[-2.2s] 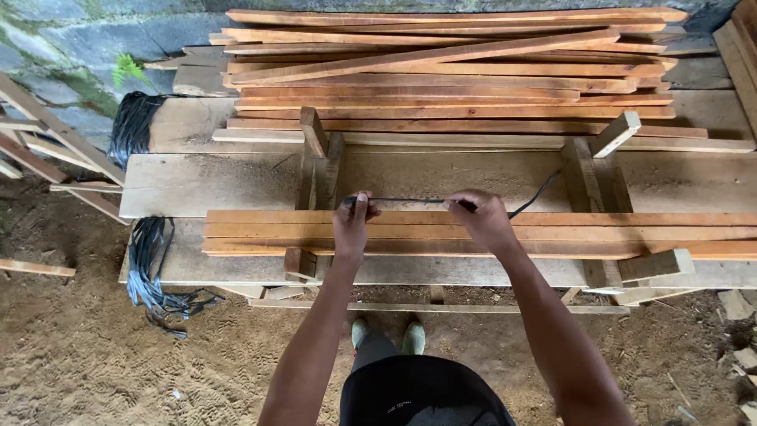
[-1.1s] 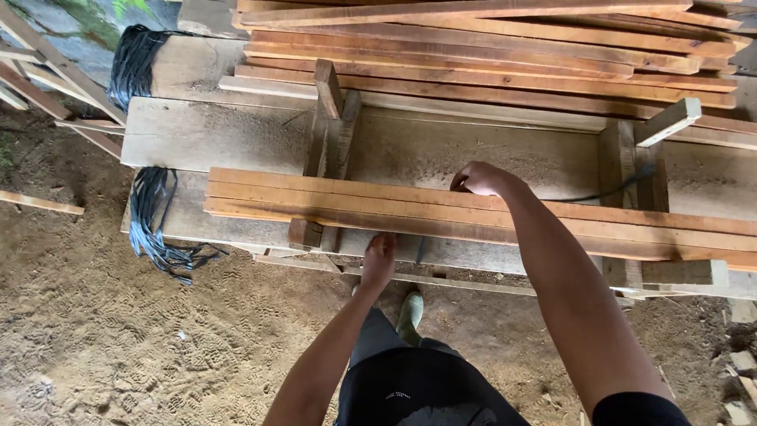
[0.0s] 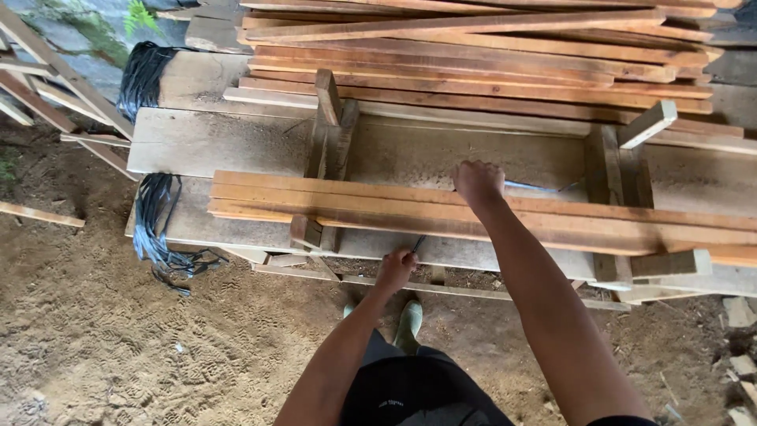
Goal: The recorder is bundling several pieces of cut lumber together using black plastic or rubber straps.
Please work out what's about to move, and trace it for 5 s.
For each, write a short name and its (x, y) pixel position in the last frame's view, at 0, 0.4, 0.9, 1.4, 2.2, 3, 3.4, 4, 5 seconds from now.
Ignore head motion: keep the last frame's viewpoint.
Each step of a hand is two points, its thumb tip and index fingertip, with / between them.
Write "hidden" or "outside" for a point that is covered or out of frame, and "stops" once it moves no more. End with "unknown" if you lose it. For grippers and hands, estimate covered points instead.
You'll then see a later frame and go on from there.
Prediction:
black tying strap: (454, 189) (447, 201) (441, 210) (413, 212) (368, 215) (347, 224) (344, 223) (355, 184) (355, 192)
left hand: (417, 255)/(413, 257) (403, 268)/(403, 270) (388, 287)/(390, 286) (371, 305)/(373, 309) (340, 297)/(346, 297) (342, 246)/(345, 245) (333, 175)/(346, 175) (350, 171)/(355, 155) (358, 179)/(364, 169)
right hand: (456, 173)/(467, 179) (453, 189)/(461, 194) (429, 236)/(440, 226) (395, 256)/(394, 239) (366, 277)/(355, 261) (352, 254)/(353, 255) (358, 199)/(359, 207) (378, 177)/(368, 183) (370, 181)/(369, 176)

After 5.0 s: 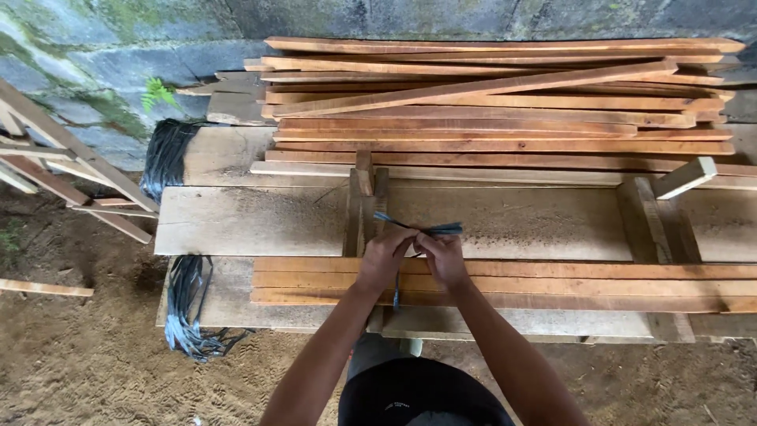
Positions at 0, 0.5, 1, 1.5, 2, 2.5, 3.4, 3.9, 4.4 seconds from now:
left hand: (412, 237)/(418, 228) (409, 243)/(413, 251) (411, 237)/(406, 264) (410, 232)/(406, 252) (399, 230)/(401, 234) (394, 228)/(396, 229) (406, 234)/(406, 224) (398, 232)/(399, 235) (405, 234)/(400, 242)
right hand: (419, 235)/(418, 230) (431, 225)/(430, 226) (420, 237)/(413, 239) (416, 243)/(416, 238) (415, 229)/(418, 226) (414, 229)/(421, 233) (420, 228)/(418, 227) (424, 223)/(419, 227) (410, 229)/(412, 227)

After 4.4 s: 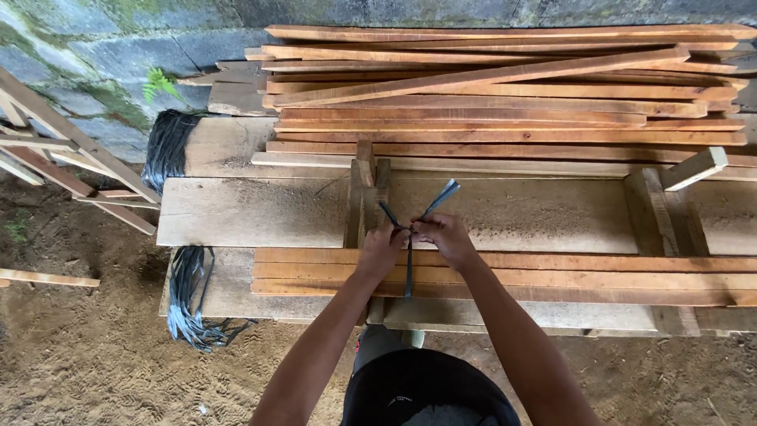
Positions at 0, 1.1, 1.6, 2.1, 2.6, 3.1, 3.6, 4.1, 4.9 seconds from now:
left hand: (407, 229)/(402, 237) (401, 233)/(394, 246) (396, 219)/(405, 220) (396, 259)/(407, 270) (406, 252)/(414, 257) (388, 222)/(402, 236) (398, 227)/(410, 241) (397, 253)/(407, 269) (397, 260)/(406, 269)
right hand: (412, 224)/(414, 222) (411, 231)/(410, 221) (410, 224)/(423, 229) (413, 227)/(421, 228) (412, 228)/(412, 229) (410, 214)/(408, 222) (403, 202)/(401, 212) (415, 193)/(414, 206) (396, 206)/(399, 216)

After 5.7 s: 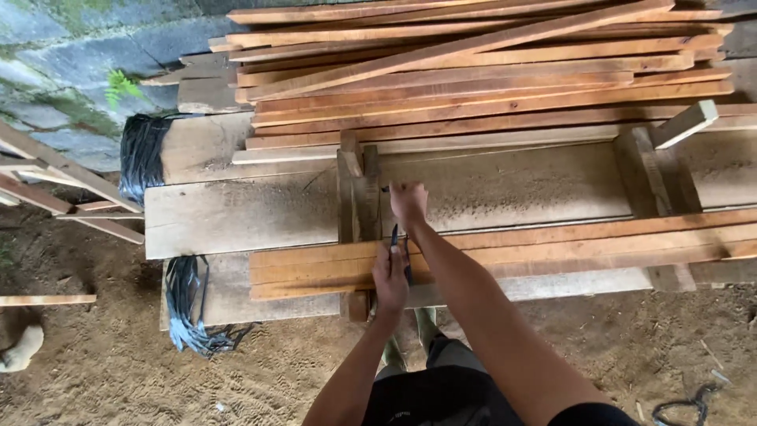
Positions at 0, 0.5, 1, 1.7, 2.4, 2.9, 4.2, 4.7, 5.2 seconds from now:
left hand: (393, 249)/(405, 246) (394, 250)/(403, 252) (389, 242)/(401, 240) (390, 252)/(403, 259) (385, 235)/(395, 247) (391, 248)/(403, 262) (388, 241)/(399, 253) (383, 244)/(401, 251) (392, 242)/(399, 250)

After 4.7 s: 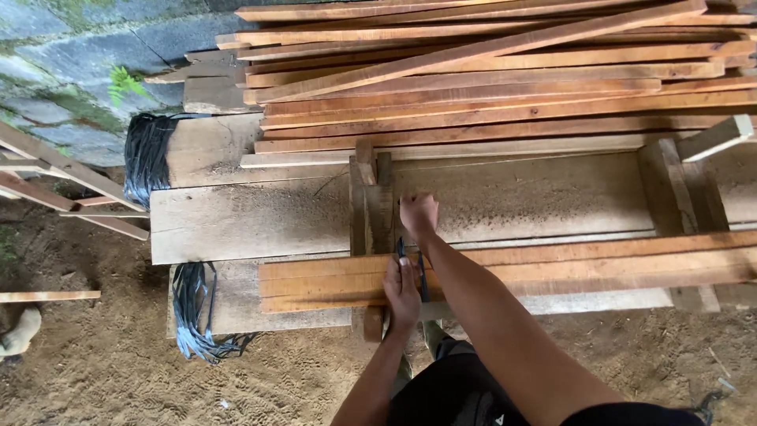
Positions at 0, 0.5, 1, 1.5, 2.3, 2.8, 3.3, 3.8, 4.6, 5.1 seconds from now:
black tying strap: (414, 258) (410, 252) (427, 234) (418, 252) (421, 267) (418, 255) (424, 253) (421, 260) stops
left hand: (398, 260)/(416, 267) (406, 257)/(414, 266) (422, 248)/(429, 254) (397, 217)/(408, 225) (405, 238)/(405, 250) (413, 234)/(410, 232) (422, 240)/(420, 239) (422, 250)/(417, 246) (420, 243)/(416, 241) (418, 253)/(408, 240)
right hand: (406, 200)/(407, 216) (401, 201)/(404, 215) (430, 184)/(431, 201) (441, 244)/(444, 248) (431, 265)/(419, 252) (441, 266)/(424, 255) (448, 236)/(447, 259) (394, 219)/(394, 230) (426, 254)/(418, 242) (425, 257)/(419, 244)

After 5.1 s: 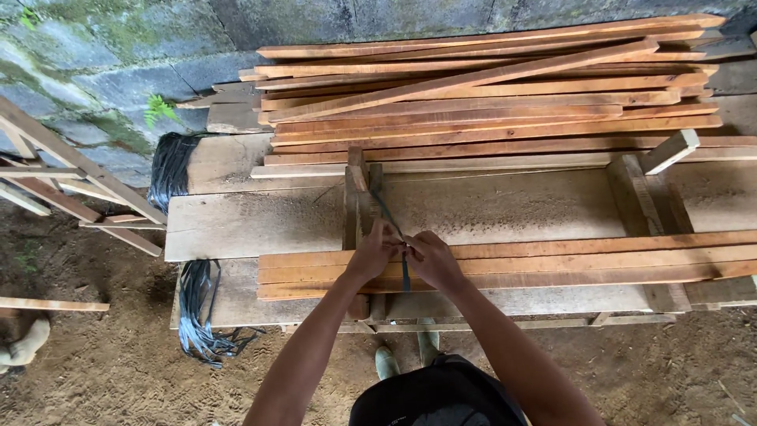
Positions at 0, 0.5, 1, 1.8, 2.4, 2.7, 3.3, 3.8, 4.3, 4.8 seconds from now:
left hand: (402, 245)/(393, 234) (394, 246)/(390, 224) (391, 245)/(394, 233) (402, 246)/(399, 247) (400, 260)/(399, 260) (405, 249)/(408, 256) (400, 256)/(405, 262) (403, 257)/(406, 262) (415, 280)/(398, 256) (420, 288)/(402, 254)
right hand: (409, 250)/(404, 238) (406, 246)/(406, 244) (402, 241)/(406, 249) (402, 244)/(411, 246) (406, 238)/(410, 233) (414, 230)/(415, 227) (399, 222)/(399, 223) (401, 216)/(402, 212) (416, 235)/(425, 236) (419, 260)/(431, 239)

